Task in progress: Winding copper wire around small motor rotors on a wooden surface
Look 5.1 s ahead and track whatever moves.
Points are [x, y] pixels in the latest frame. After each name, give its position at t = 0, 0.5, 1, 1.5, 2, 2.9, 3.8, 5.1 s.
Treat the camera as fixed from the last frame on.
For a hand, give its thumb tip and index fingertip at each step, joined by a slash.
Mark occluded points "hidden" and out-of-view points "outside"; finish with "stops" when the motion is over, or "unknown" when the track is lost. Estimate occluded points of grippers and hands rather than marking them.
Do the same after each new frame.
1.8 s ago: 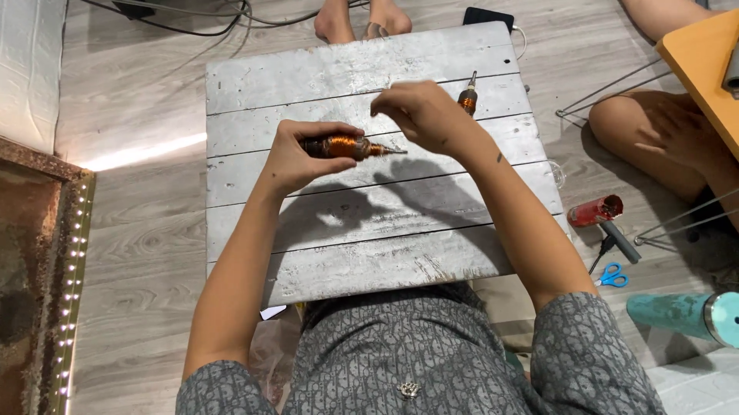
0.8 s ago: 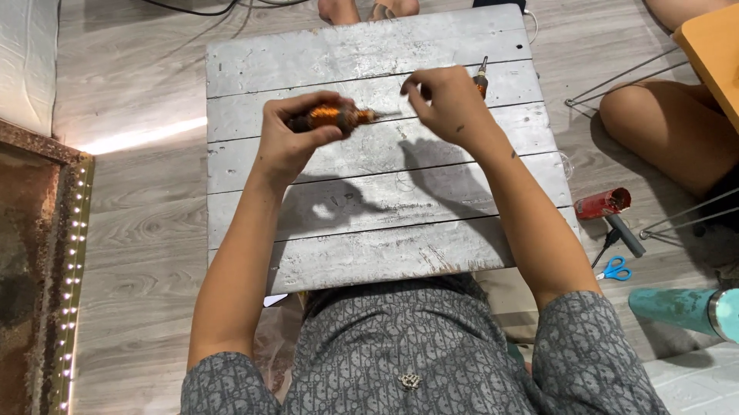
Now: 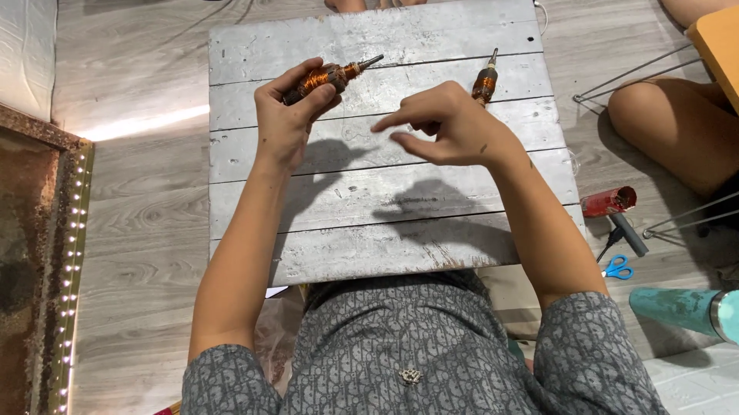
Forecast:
copper-wound motor rotor: [322, 81] [387, 131] [305, 79] [362, 123] [351, 113] [310, 70] [370, 140] [198, 59]
left hand: [332, 92]/[322, 61] [402, 158]/[391, 116] [310, 80]/[298, 58] [376, 144]/[366, 108] [368, 129]/[356, 97] [317, 83]/[318, 56] [371, 164]/[382, 122] [180, 65]/[192, 43]
right hand: [397, 144]/[380, 135] [368, 31]/[368, 31] [344, 150]/[333, 141] [394, 63]/[390, 70] [382, 129]/[378, 133] [362, 127]/[357, 131] [406, 91]/[400, 95] [370, 116]/[369, 119]

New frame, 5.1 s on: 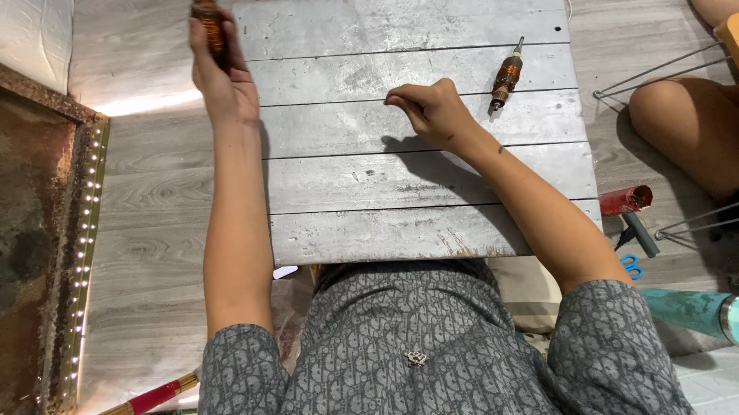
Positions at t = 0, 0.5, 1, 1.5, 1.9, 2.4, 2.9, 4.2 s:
copper-wound motor rotor: [211, 29] [135, 55] [139, 44] [359, 64] [371, 100] [368, 98] [383, 122] [378, 129]
left hand: [192, 34]/[205, 10] [114, 57]/[125, 36] [118, 48]/[128, 26] [372, 80]/[366, 40] [382, 126]/[386, 75] [381, 130]/[383, 80] [384, 151]/[396, 103] [379, 152]/[393, 108]
right hand: [389, 100]/[387, 103] [427, 61]/[420, 67] [435, 69]/[433, 82] [379, 105]/[372, 78] [408, 95]/[397, 98] [395, 125]/[386, 124] [419, 94]/[408, 96] [406, 116]/[381, 117]

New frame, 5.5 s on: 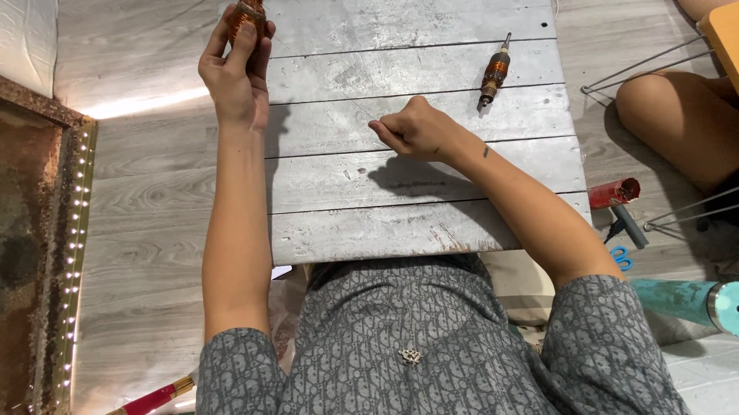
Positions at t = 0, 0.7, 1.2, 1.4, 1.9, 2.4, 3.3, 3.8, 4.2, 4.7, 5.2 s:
copper-wound motor rotor: [246, 24] [257, 28] [332, 69] [352, 83] [385, 129] [367, 110] [366, 119] [373, 129] [356, 101] [353, 99] [375, 126]
darker copper-wound motor rotor: [497, 71] [497, 71] [497, 71] [497, 71] [497, 71] [497, 71] [497, 71] [497, 71] [497, 71] [497, 71] [487, 57]
left hand: [247, 30]/[237, 8] [274, 36]/[253, 4] [350, 90]/[340, 46] [362, 106]/[362, 62] [387, 148]/[399, 113] [377, 141]/[374, 89] [378, 142]/[383, 99] [370, 154]/[386, 115] [361, 127]/[366, 83] [363, 131]/[365, 79] [374, 151]/[388, 115]
right hand: [372, 126]/[405, 147] [377, 131]/[391, 108] [375, 117]/[383, 54] [377, 119]/[356, 123] [410, 95]/[408, 99] [396, 114]/[386, 114] [407, 128]/[381, 111] [409, 99]/[403, 102] [383, 151]/[387, 155] [384, 140]/[371, 141] [397, 109]/[396, 113]

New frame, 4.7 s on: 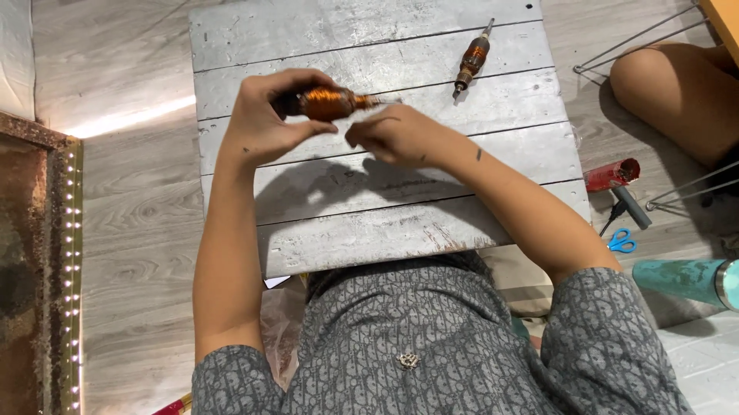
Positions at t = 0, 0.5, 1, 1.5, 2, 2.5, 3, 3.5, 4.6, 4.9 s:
copper-wound motor rotor: [324, 103] [350, 127] [330, 95] [347, 135] [343, 132] [300, 70] [302, 66] [293, 71] [361, 137] [361, 141]
darker copper-wound motor rotor: [473, 56] [456, 49] [446, 38] [436, 45] [408, 34] [402, 37] [402, 37] [406, 64] hidden hidden
left hand: [338, 134]/[334, 81] [352, 153]/[363, 115] [338, 121]/[332, 79] [342, 159]/[354, 120] [347, 158]/[359, 116] [312, 73]/[310, 66] [305, 72]/[307, 64] [303, 76]/[298, 65] [363, 156]/[340, 104] [331, 160]/[293, 105]
right hand: [364, 140]/[351, 142] [373, 108]/[371, 112] [360, 136]/[360, 136] [376, 118]/[378, 118] [373, 121]/[372, 116] [362, 130]/[346, 120] [372, 106]/[341, 80] [420, 76]/[386, 52] [369, 148]/[354, 122] [364, 145]/[353, 130]

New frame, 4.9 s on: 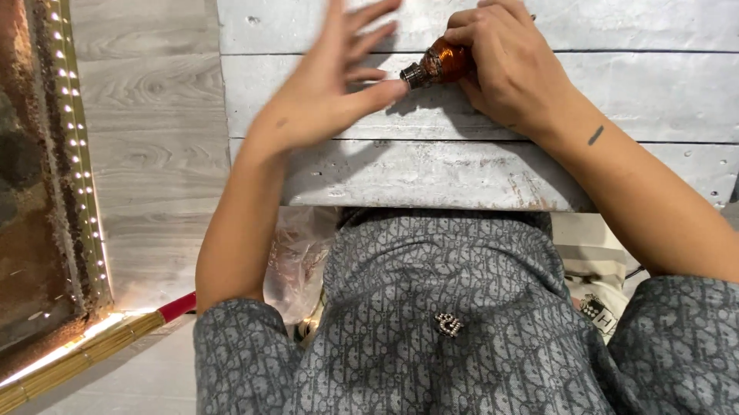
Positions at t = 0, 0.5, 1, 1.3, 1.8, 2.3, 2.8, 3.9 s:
left hand: [408, 92]/outside [239, 164]/[207, 135] [245, 166]/[219, 136] [273, 182]/[254, 160] [261, 190]/[244, 169] [256, 188]/[242, 167] [258, 183]/[246, 164] [245, 149]/[239, 137]
right hand: [452, 63]/[448, 38] [458, 75]/[450, 48] [460, 72]/[457, 38] [461, 70]/[457, 38] [458, 72]/[453, 40] stops

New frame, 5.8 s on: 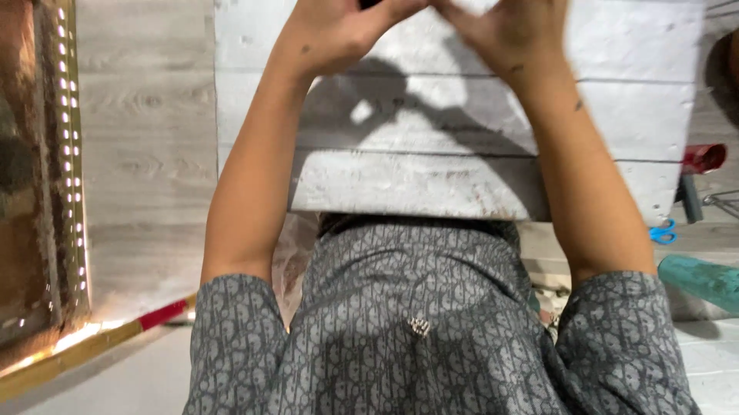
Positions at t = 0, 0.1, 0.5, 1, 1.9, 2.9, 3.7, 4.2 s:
copper-wound motor rotor: hidden outside outside outside outside outside [427, 17] [448, 37]
darker copper-wound motor rotor: hidden hidden outside outside outside [403, 6] outside outside
left hand: outside/[394, 20] [415, 7]/outside outside outside [416, 25]/outside outside [402, 10]/outside [423, 11]/outside

